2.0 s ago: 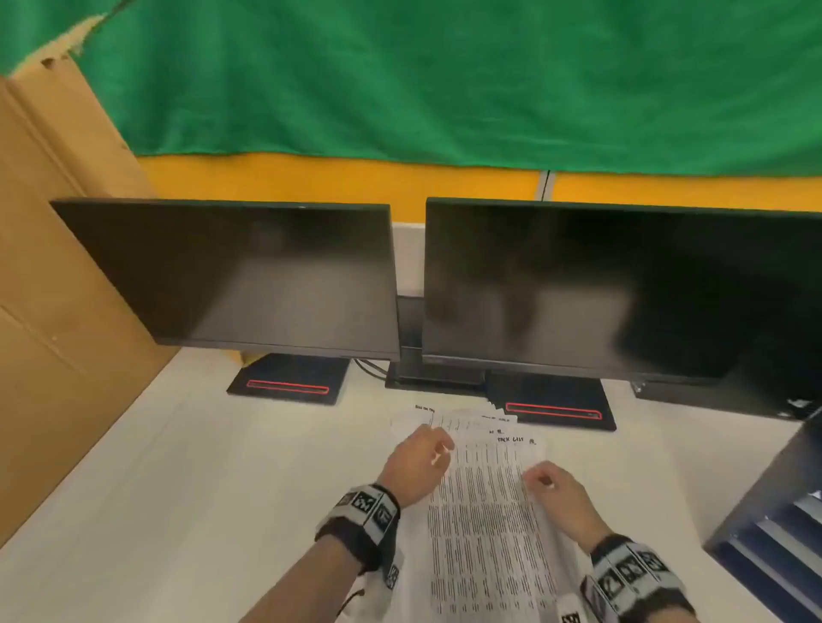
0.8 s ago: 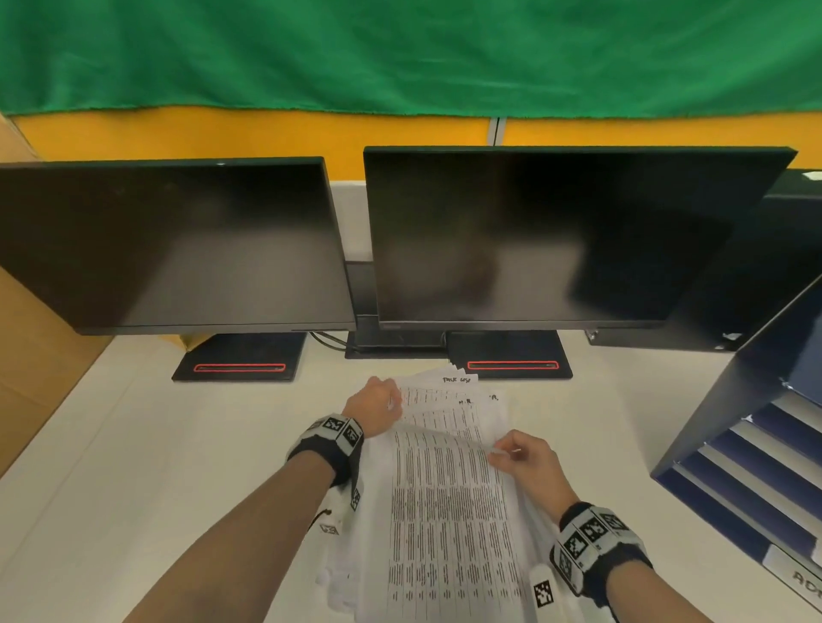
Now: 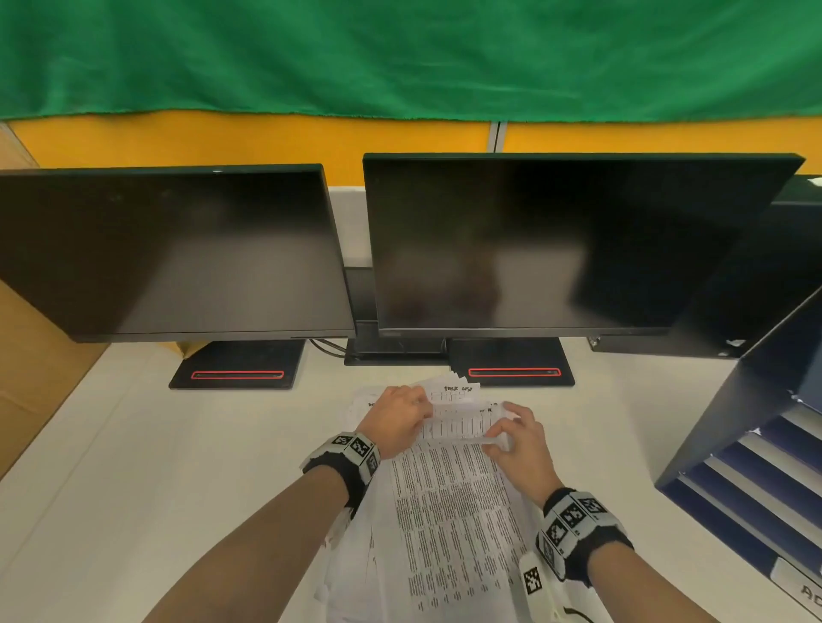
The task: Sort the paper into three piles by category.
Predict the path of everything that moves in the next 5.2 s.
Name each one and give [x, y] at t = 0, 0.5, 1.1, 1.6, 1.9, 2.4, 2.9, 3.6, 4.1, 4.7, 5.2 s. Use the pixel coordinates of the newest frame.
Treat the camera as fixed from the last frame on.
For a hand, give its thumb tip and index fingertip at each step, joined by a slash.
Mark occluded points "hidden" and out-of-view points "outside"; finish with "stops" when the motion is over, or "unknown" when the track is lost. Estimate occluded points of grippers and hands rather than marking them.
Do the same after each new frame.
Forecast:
stack of printed papers: [443, 511] [442, 507] [438, 517] [436, 513] [443, 508] [494, 512] [454, 493] [444, 506] [435, 518] stops
printed sheet headed Task List: hidden [450, 387] [449, 392] [435, 383] [372, 306] [425, 509] [326, 508] [230, 497] [230, 497] [230, 497] hidden
printed sheet headed Task List: hidden hidden hidden hidden [444, 399] [444, 399] [422, 397] [447, 394] [433, 400] [291, 342] [251, 502]
left hand: [431, 414]/[435, 408] [431, 399]/[438, 383] [431, 399]/[428, 399] [425, 373]/[435, 354] [306, 229]/[320, 225] [427, 408]/[428, 408] [313, 404]/[329, 413] [435, 393]/[435, 389] [420, 379]/[420, 382] [251, 262]/[271, 264] [248, 399]/[268, 379]
right hand: [483, 447]/[484, 444] [467, 435]/[458, 434] [465, 453]/[459, 452] [462, 441]/[457, 438] [485, 433]/[498, 447] [470, 431]/[458, 431] [475, 388]/[472, 388] [473, 396]/[470, 393] [461, 443]/[450, 428] [473, 434]/[458, 432] [472, 431]/[458, 428]

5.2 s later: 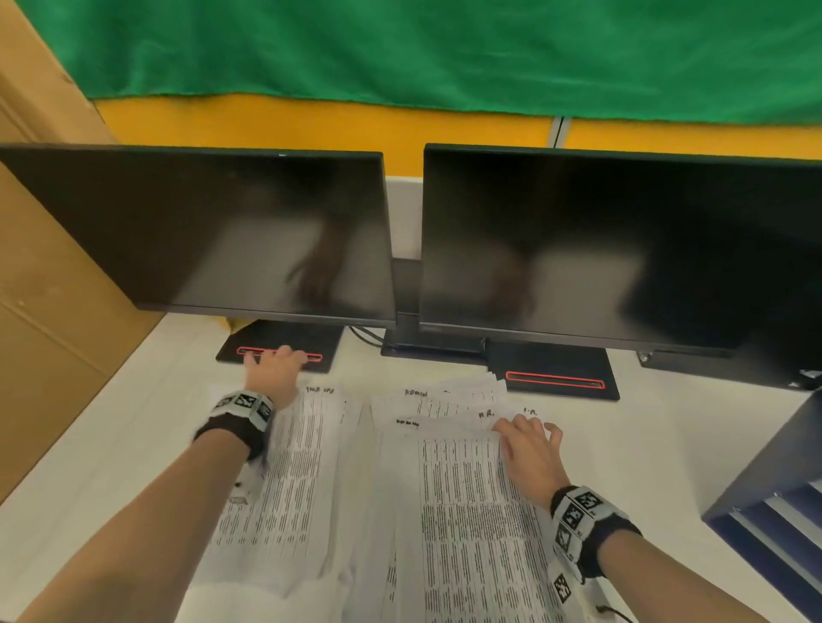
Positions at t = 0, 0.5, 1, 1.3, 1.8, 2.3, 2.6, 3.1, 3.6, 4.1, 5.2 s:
stack of printed papers: [465, 519] [475, 518] [478, 530] [480, 532] [479, 542] [480, 548] [478, 546] [479, 539] [475, 543] [477, 543] [469, 549]
printed sheet headed Task List: [285, 478] [258, 471] stops
left hand: [288, 379]/[308, 362] [457, 421]/[443, 422] [416, 422]/[413, 413] [402, 431]/[414, 409] [408, 420]/[415, 418] [424, 424]/[426, 439] [420, 427]/[422, 422] [419, 425]/[419, 431] [421, 417]/[420, 420] [438, 430]/[437, 429] [418, 419]/[420, 426]
right hand: [506, 436]/[492, 431] [515, 435]/[504, 418] [536, 450]/[534, 438] [550, 453]/[543, 453] [547, 476]/[536, 472] [544, 486]/[535, 487] [544, 479]/[533, 480] [540, 474]/[529, 470] [541, 479]/[527, 480] [530, 467]/[514, 433] [528, 479]/[514, 480]

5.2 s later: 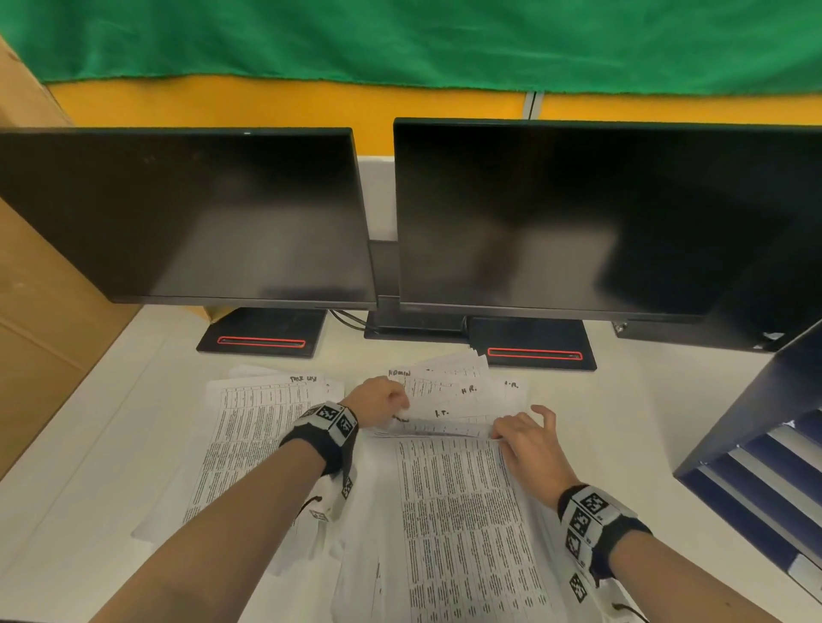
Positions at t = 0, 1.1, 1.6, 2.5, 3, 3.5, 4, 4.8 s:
printed sheet headed Task List: hidden hidden hidden hidden hidden [449, 404] [452, 402] [272, 388]
left hand: [402, 397]/[405, 403] [412, 410]/[417, 403] [416, 396]/[421, 370] [420, 373]/[419, 374] [434, 396]/[431, 394] [394, 395]/[408, 384] [419, 397]/[426, 382] [229, 297]/[235, 295]
right hand: [510, 448]/[497, 449] [494, 442]/[483, 434] [505, 450]/[488, 439] [503, 445]/[487, 433] [497, 448]/[486, 434] [508, 450]/[490, 443] [502, 447]/[484, 438] [504, 439]/[478, 423]

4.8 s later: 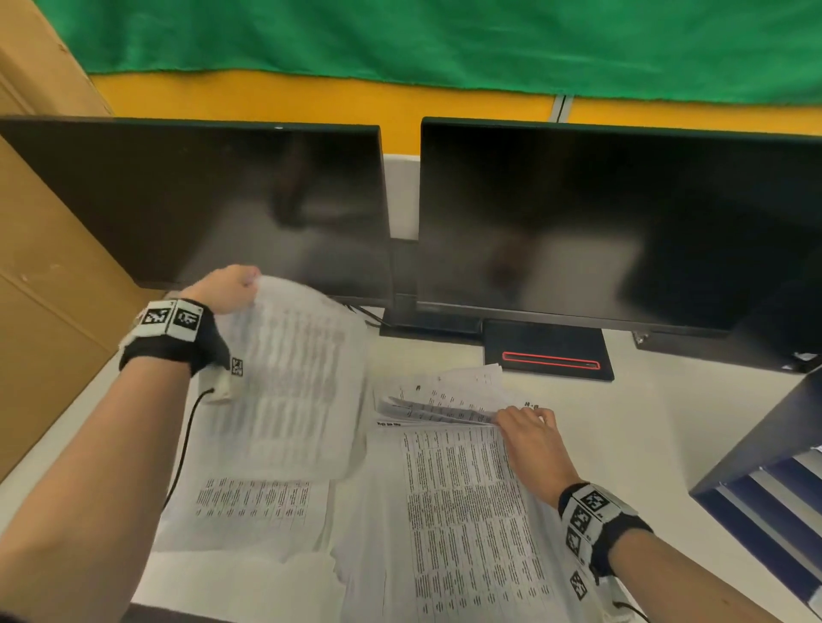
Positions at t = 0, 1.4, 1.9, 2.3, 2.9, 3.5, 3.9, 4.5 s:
printed sheet headed Task List: [289, 379] [250, 451] stops
printed sheet headed Task List: hidden hidden hidden hidden hidden hidden [478, 398] [350, 299]
left hand: [252, 287]/[257, 286] [442, 405]/[442, 407] [421, 396]/[436, 381] [441, 398]/[436, 394] [436, 386]/[434, 390] [457, 408]/[453, 407] [433, 387]/[443, 387] [290, 223]/[315, 208]
right hand: [515, 445]/[489, 427] [518, 463]/[500, 444] [516, 457]/[498, 441] [504, 454]/[493, 433] [499, 439]/[484, 433] [501, 462]/[487, 437] [509, 453]/[488, 435] [517, 454]/[489, 430]

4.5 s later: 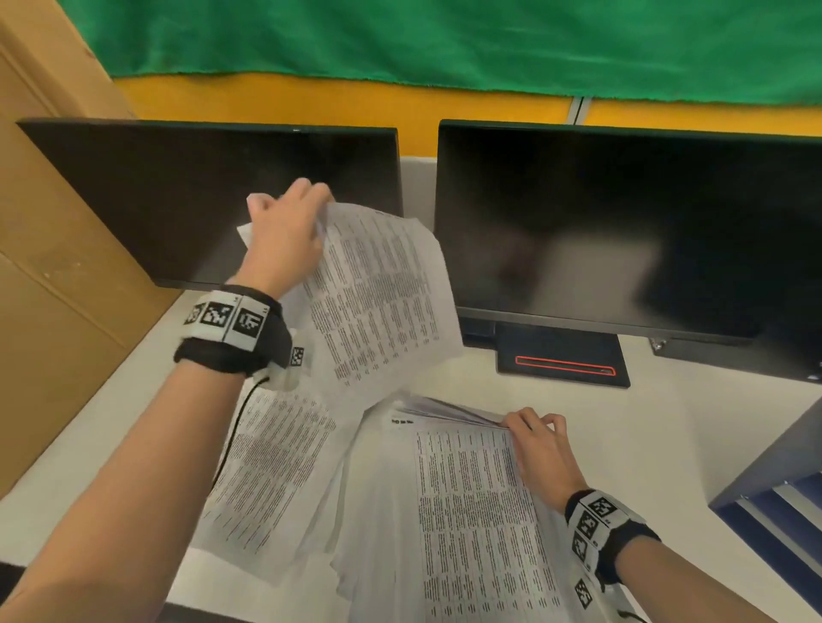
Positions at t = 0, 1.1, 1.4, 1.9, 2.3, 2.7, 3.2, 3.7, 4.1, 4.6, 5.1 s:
stack of printed papers: [467, 514] [458, 504] [472, 498] [493, 511] [496, 517] [460, 519] [457, 509] [457, 509] [457, 509] [444, 517] [449, 513]
printed sheet headed Task List: [366, 302] [228, 426] [210, 415] [216, 413] stops
printed sheet headed H.R.: hidden hidden hidden [504, 511] [504, 516] [504, 514] [544, 524] [633, 529] [631, 511] [630, 500] [630, 500]
left hand: [306, 225]/[331, 210] [298, 426]/[279, 404] [320, 388]/[301, 361] [451, 431]/[451, 415] [443, 436]/[440, 431] [447, 423]/[446, 419] [449, 454]/[466, 407] [444, 458]/[452, 412] [415, 453]/[421, 408] [436, 418]/[427, 416] [427, 406]/[417, 405]
right hand: [530, 461]/[501, 435] [519, 444]/[499, 430] [531, 428]/[511, 418] [536, 425]/[527, 426] [546, 435]/[532, 407] [536, 450]/[560, 429] [619, 447]/[605, 449] [525, 472]/[545, 447] [546, 463]/[555, 434] [487, 454]/[488, 456] [501, 448]/[501, 450]

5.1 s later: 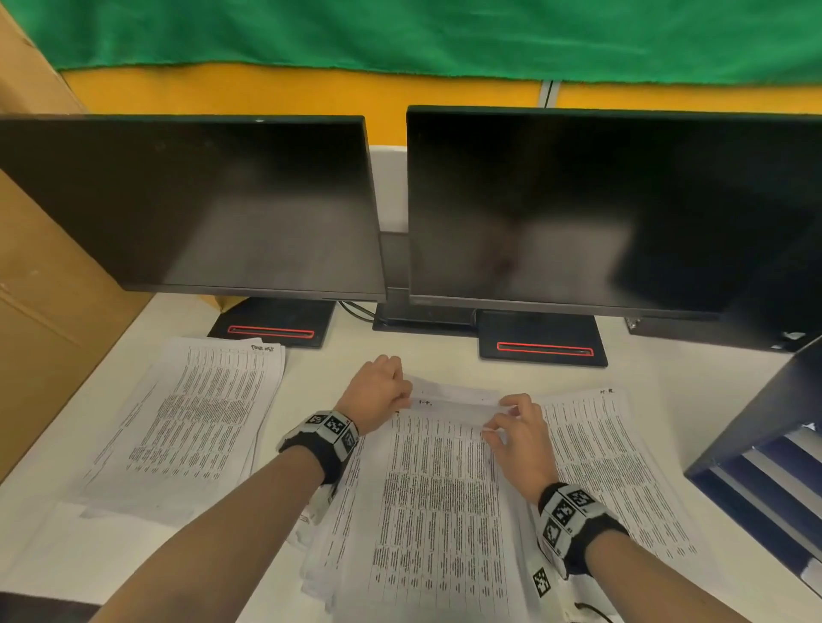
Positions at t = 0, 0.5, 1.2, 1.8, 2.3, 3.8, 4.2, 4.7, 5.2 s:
printed sheet headed H.R.: hidden [471, 413] [461, 412] [578, 473] [622, 475] stops
left hand: [411, 397]/[401, 397] [421, 423]/[430, 416] [410, 423]/[416, 420] [412, 410]/[420, 408] [406, 413]/[418, 411] [397, 418]/[415, 416] [416, 417]/[423, 421] [406, 416]/[415, 421] [403, 411]/[418, 411]
right hand: [486, 433]/[486, 435] [473, 428]/[477, 427] [496, 407]/[505, 418] [638, 425]/[648, 414] [502, 416]/[492, 417] [498, 417]/[502, 422] [472, 431]/[483, 438] [502, 413]/[508, 421] [497, 400]/[499, 405]

